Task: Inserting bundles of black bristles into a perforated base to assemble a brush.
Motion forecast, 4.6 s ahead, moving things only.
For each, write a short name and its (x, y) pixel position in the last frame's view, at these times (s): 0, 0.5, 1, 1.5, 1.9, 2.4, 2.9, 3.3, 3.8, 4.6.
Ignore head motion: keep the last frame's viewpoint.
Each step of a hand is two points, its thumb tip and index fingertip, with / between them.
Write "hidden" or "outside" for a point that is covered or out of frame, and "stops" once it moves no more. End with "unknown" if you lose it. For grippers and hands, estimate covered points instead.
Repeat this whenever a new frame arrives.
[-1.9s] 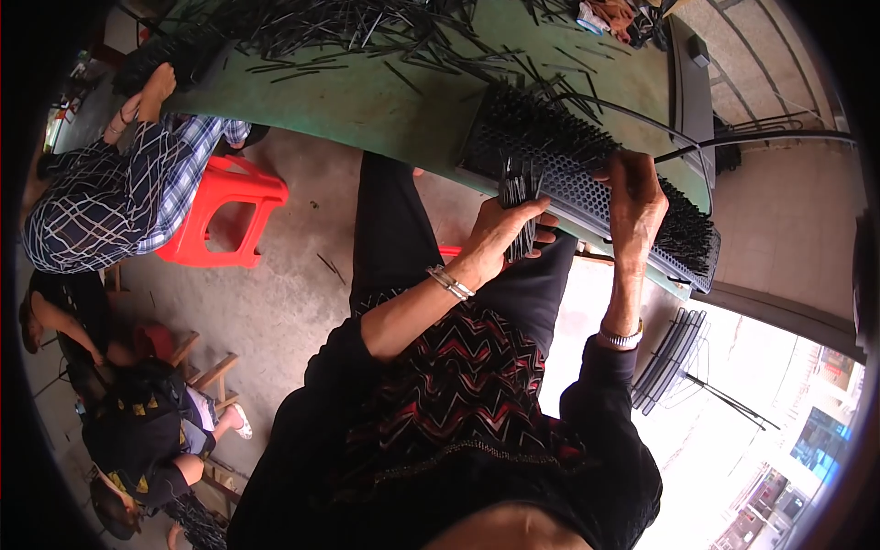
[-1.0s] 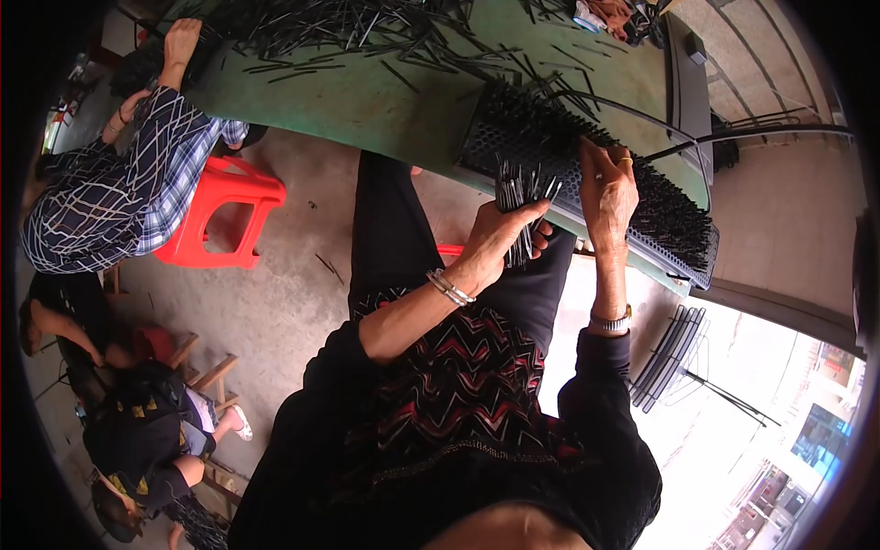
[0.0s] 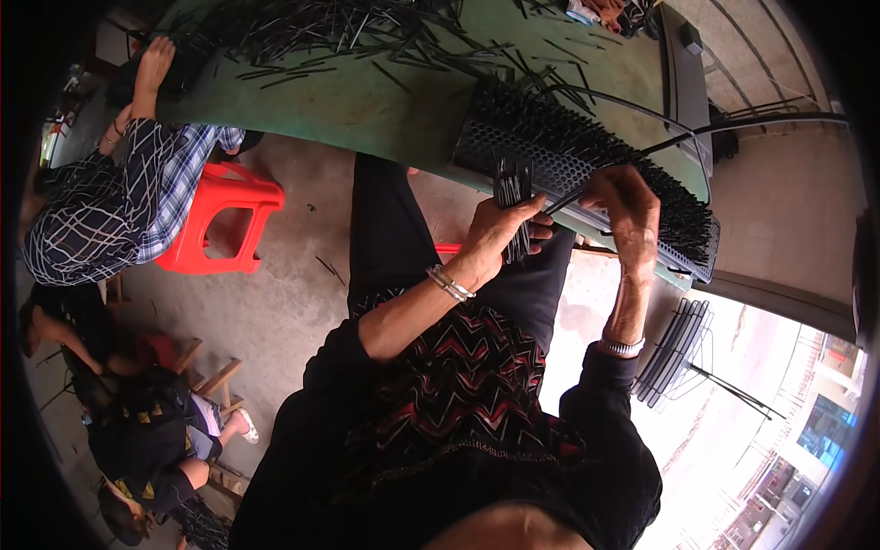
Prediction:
bundle of black bristles: (514, 208) (523, 214) (525, 215) (526, 215) (528, 214) (529, 214) (534, 218) stops
left hand: (543, 194)/(543, 209) (550, 208)/(550, 217) (552, 209)/(550, 218) (552, 212)/(553, 222) (554, 212)/(553, 221) (559, 210)/(555, 224) (565, 212)/(564, 225) (568, 220)/(566, 229) (561, 209)/(561, 220) (563, 208)/(563, 225)
right hand: (600, 181)/(595, 177) (624, 157)/(622, 152) (627, 159)/(623, 156) (620, 154)/(617, 149) (601, 153)/(603, 146) (588, 155)/(590, 151) (579, 193)/(575, 184) (587, 195)/(581, 196) (640, 169)/(636, 164) (611, 161)/(612, 148)

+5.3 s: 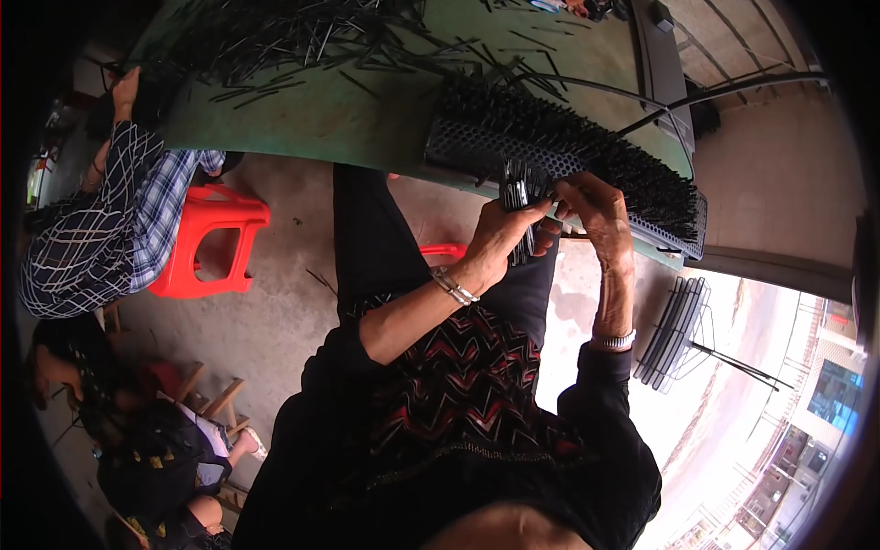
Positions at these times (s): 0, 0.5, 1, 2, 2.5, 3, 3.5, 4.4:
right hand: (560, 188)/(556, 190) (566, 186)/(561, 184) (567, 187)/(563, 187) (631, 150)/(628, 147) (627, 150)/(625, 145) (625, 149)/(622, 143) (624, 148)/(621, 143) (606, 153)/(607, 139)

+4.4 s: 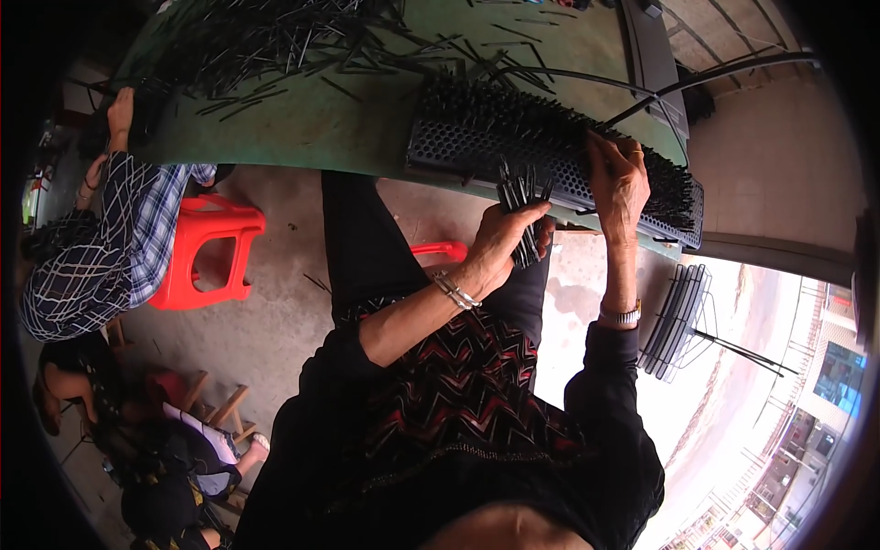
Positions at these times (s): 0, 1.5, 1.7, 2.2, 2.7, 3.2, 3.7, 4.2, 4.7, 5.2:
left hand: (543, 205)/(552, 215) (543, 206)/(549, 214) (540, 206)/(548, 211) (546, 209)/(552, 217) (546, 209)/(555, 215) (555, 213)/(561, 220) (561, 226)/(563, 234) (540, 200)/(546, 208) (536, 204)/(546, 206) (544, 203)/(550, 214)
right hand: (595, 146)/(596, 131) (628, 161)/(626, 153) (627, 161)/(626, 152) (608, 159)/(608, 150) (603, 160)/(605, 154) (570, 204)/(568, 195) (579, 198)/(571, 198) (639, 182)/(635, 173) (636, 177)/(632, 168) (618, 169)/(615, 158)

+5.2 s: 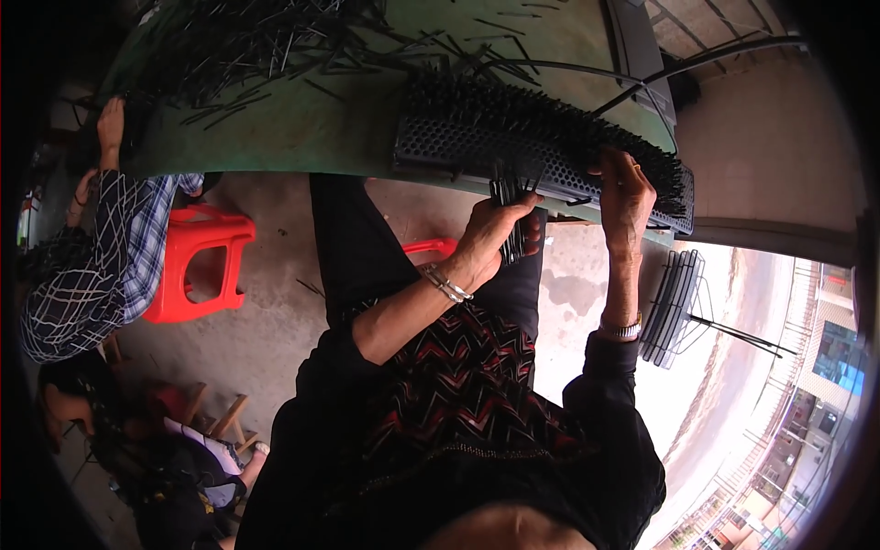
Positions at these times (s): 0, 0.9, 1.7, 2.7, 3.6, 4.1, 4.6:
left hand: (535, 194)/(541, 205) (549, 221)/(556, 228) (540, 208)/(547, 217) (523, 189)/(535, 197) (531, 198)/(533, 210) (535, 199)/(536, 211) (536, 197)/(540, 204)
right hand: (608, 157)/(604, 146) (573, 180)/(568, 189) (605, 169)/(594, 171) (616, 159)/(616, 151) (616, 161)/(616, 152) (591, 149)/(591, 142) (576, 161)/(581, 143)

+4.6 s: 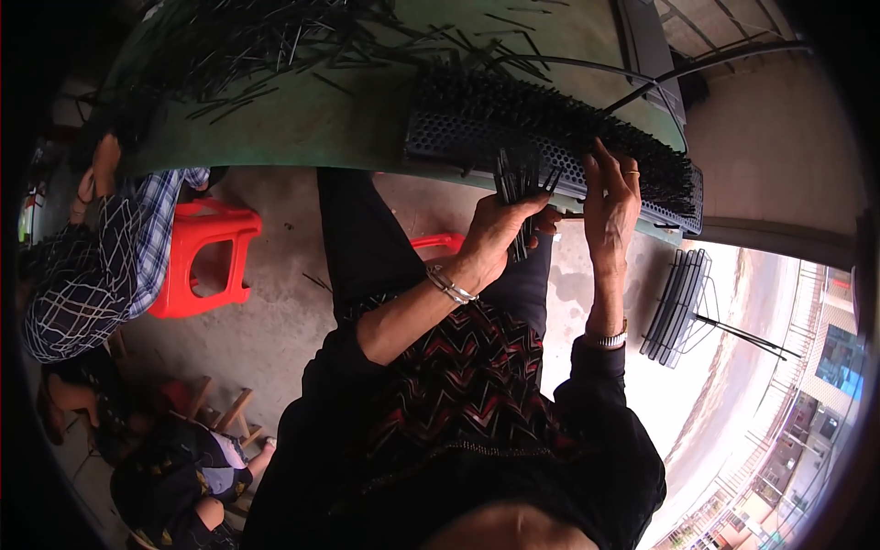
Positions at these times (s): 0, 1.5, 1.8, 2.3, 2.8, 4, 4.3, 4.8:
left hand: (546, 196)/(550, 202) (541, 190)/(543, 205) (547, 197)/(553, 209) (543, 188)/(545, 201) (533, 189)/(533, 199) (537, 191)/(539, 204) (542, 200)/(545, 212) (544, 219)/(548, 227)
right hand: (587, 160)/(592, 142) (593, 153)/(595, 135) (560, 175)/(559, 170) (573, 171)/(569, 175) (613, 149)/(615, 146) (601, 167)/(609, 149) (564, 188)/(560, 183) (574, 179)/(566, 176)

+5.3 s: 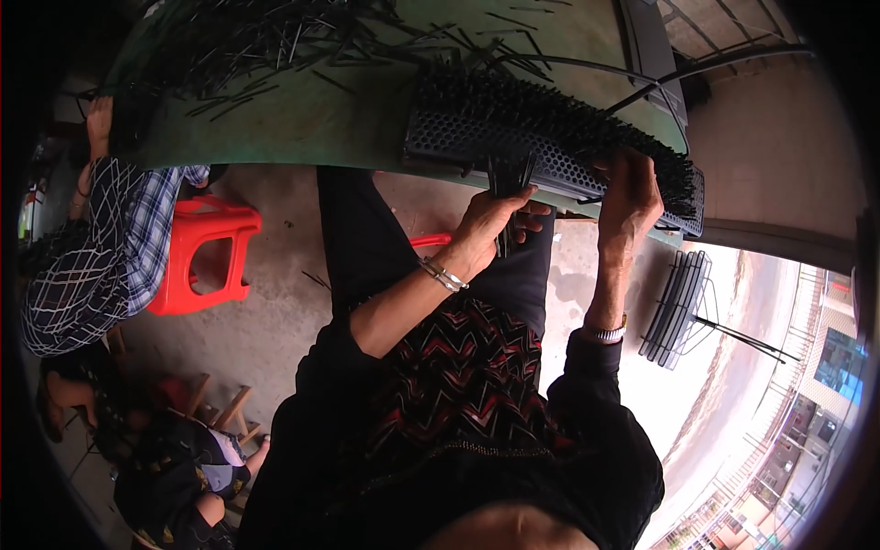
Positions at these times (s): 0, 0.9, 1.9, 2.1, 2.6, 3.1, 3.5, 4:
left hand: (532, 187)/(536, 197) (532, 188)/(535, 199) (542, 204)/(546, 212) (538, 198)/(544, 207) (526, 187)/(536, 191) (529, 192)/(539, 199) (532, 196)/(540, 201) (540, 198)/(544, 210)
right hand: (619, 158)/(616, 150) (590, 138)/(590, 130) (561, 185)/(556, 182) (586, 189)/(581, 185) (625, 167)/(623, 163) (618, 162)/(616, 157) (602, 159)/(603, 149) (598, 168)/(607, 148)

